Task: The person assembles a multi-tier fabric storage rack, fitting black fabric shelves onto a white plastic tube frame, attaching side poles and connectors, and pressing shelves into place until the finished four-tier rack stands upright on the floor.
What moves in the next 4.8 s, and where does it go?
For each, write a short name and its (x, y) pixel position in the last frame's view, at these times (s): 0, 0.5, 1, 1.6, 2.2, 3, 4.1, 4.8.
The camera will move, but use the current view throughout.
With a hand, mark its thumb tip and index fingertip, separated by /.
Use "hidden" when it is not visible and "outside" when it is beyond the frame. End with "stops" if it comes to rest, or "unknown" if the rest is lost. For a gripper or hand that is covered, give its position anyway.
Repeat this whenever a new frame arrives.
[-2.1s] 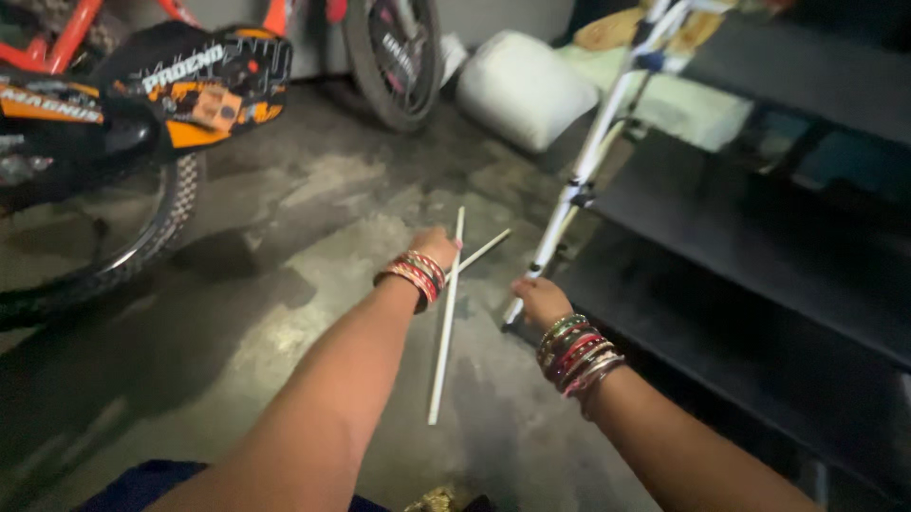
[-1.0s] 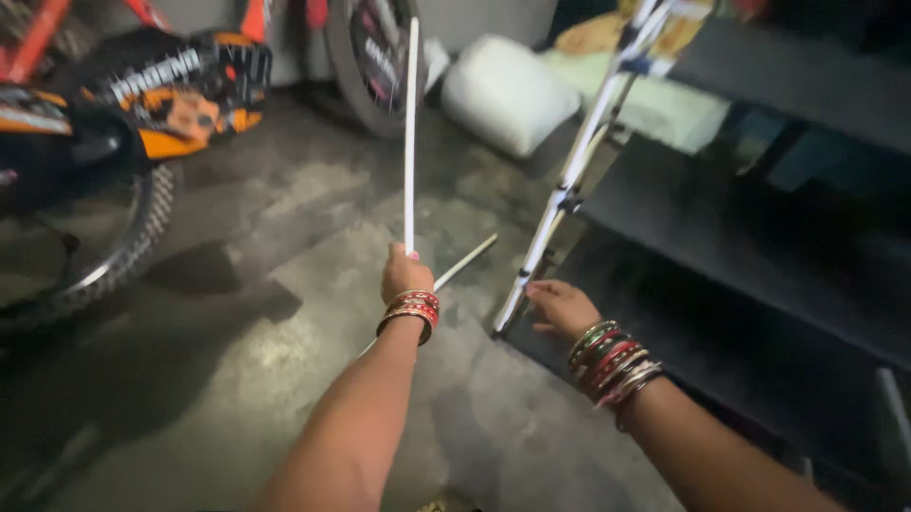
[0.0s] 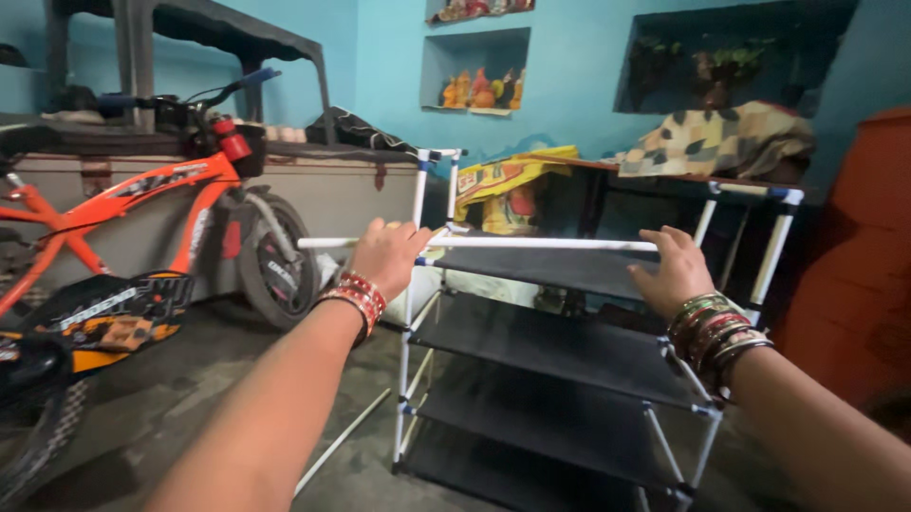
white plastic tube: (491, 243) (597, 243) (585, 207) (577, 197) (576, 186) (572, 185) (567, 201) (564, 190)
left hand: (413, 245)/(426, 242) (496, 217)/(504, 214) (465, 180)/(464, 169) (452, 178)/(432, 169) (462, 155)/(449, 144) (462, 152)/(460, 151) stops
right hand: (630, 268)/(644, 229) (620, 253)/(624, 253) (615, 219)/(620, 218) (614, 216)/(597, 196) (603, 197)/(591, 183) (601, 199)/(594, 187) (568, 203)/(577, 201) (562, 192)/(554, 180)

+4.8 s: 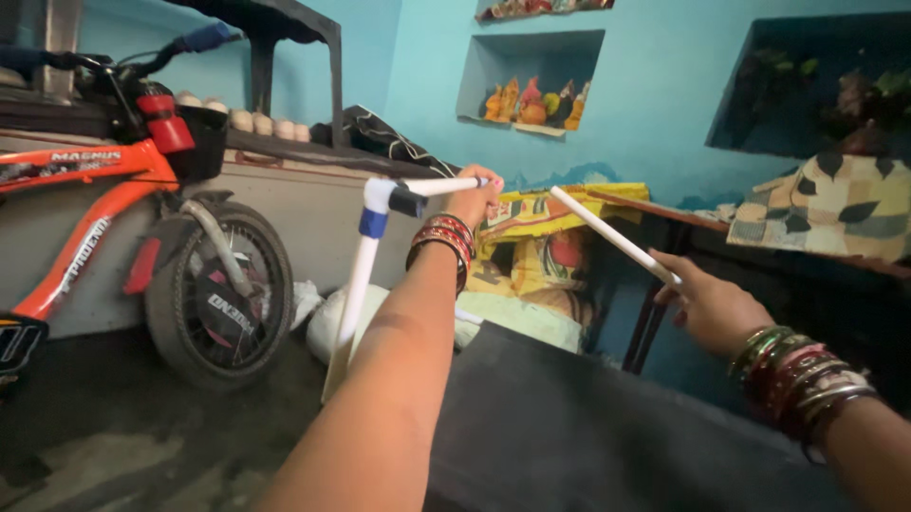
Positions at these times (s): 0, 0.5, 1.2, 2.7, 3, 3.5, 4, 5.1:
white plastic tube: (662, 272) (618, 253) (620, 238) (639, 239) (680, 259) (691, 262) (673, 241) (672, 225)
left hand: (502, 183)/(497, 181) (496, 181)/(495, 182) (498, 182)/(498, 182) (492, 185)/(492, 184) (480, 203)/(466, 198) (724, 276)/(733, 263) outside outside
right hand: (669, 286)/(653, 257) (608, 251)/(597, 229) (614, 241)/(609, 228) (615, 225)/(630, 212) (880, 325)/(892, 322) outside outside outside

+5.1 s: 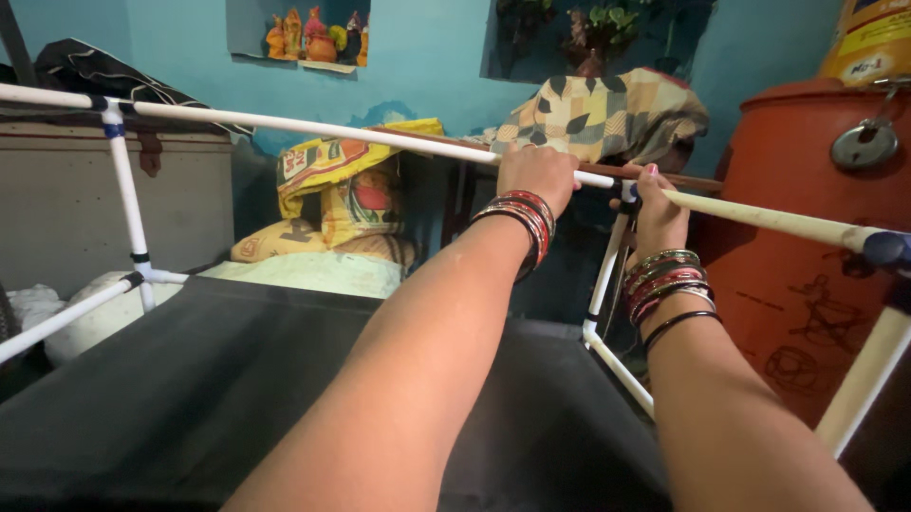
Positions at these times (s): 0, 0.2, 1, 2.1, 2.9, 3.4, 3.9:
left hand: (571, 173)/(569, 185) (568, 179)/(565, 187) (570, 175)/(564, 183) (569, 176)/(577, 179) (575, 182)/(593, 181) stops

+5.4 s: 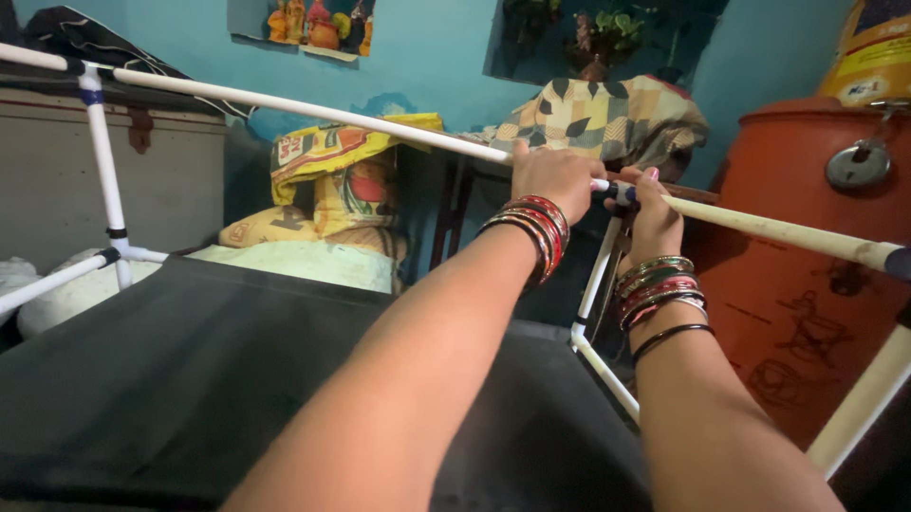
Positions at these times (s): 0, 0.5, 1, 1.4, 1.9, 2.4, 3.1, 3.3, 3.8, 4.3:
white plastic tube: (373, 124) (367, 133) (365, 124) (363, 120) (365, 120) (358, 119) (365, 138) (363, 135) (357, 122) (352, 120)
left hand: (590, 180)/(601, 182) (578, 204)/(586, 214) (584, 178)/(600, 179) (586, 180)/(602, 182) (590, 177)/(602, 183) (587, 179)/(595, 186) (588, 200)/(582, 202) (579, 195)/(583, 201) (582, 174)/(593, 181) (591, 183)/(591, 189)
right hand: (652, 170)/(622, 175) (640, 166)/(615, 167) (646, 168)/(620, 171) (646, 169)/(616, 175) (649, 170)/(622, 171) (646, 170)/(620, 173) (645, 166)/(620, 166) (638, 163)/(613, 166) (638, 167)/(613, 173) (628, 174)/(615, 171)

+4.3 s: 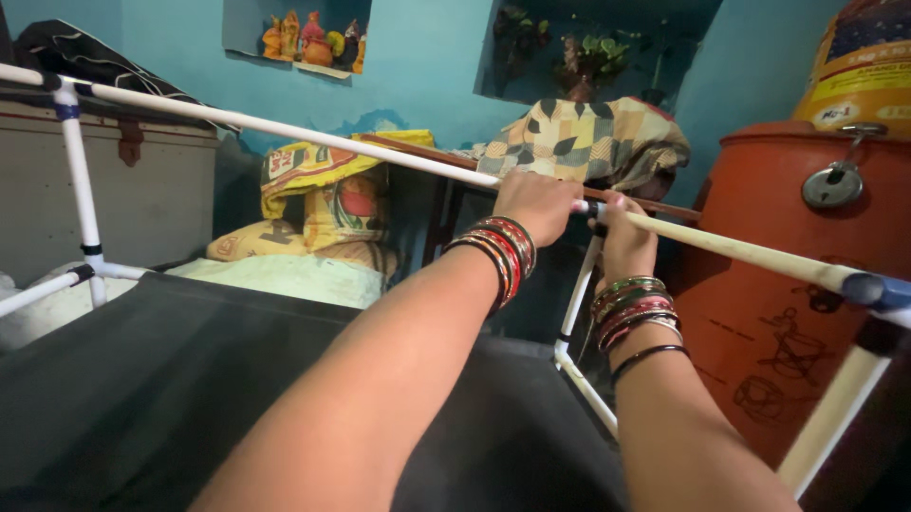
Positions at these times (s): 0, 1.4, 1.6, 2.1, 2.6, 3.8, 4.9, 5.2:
white plastic tube: (349, 145) (357, 152) (360, 154) (355, 145) (363, 151) (361, 146) (378, 149) (378, 152)
left hand: (580, 210)/(580, 215) (569, 214)/(586, 215) (579, 218)/(597, 211) (574, 196)/(595, 199) (575, 204)/(590, 206) (587, 206)/(584, 209) (106, 131)/(46, 117) (109, 85)/(105, 77)
right hand: (616, 201)/(604, 198) (611, 213)/(621, 207) (615, 217)/(625, 211) (610, 215)/(618, 212) (608, 217)/(615, 212) (612, 220)/(620, 207) (593, 206)/(600, 206) (591, 206)/(603, 208)

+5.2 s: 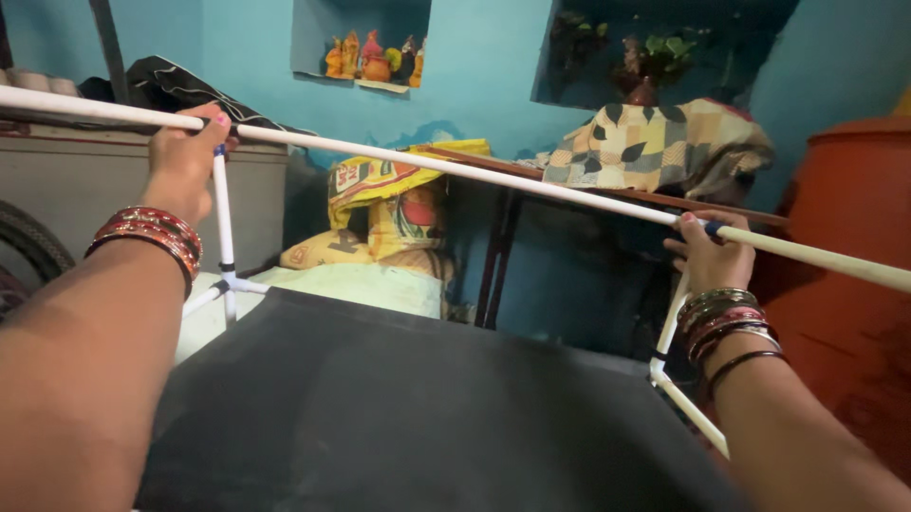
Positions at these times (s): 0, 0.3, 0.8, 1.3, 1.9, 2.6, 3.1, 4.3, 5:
white plastic tube: (463, 171) (469, 173) (476, 172) (488, 174) stops
left hand: (223, 121)/(219, 114) (240, 123)/(241, 122) (253, 129)/(241, 110) (287, 170)/(272, 154) (250, 234)/(253, 225) outside outside outside outside
right hand: (687, 217)/(700, 219) (698, 227)/(706, 219) (695, 233)/(712, 212) (657, 270)/(692, 246) (540, 292)/(569, 243) outside outside outside outside

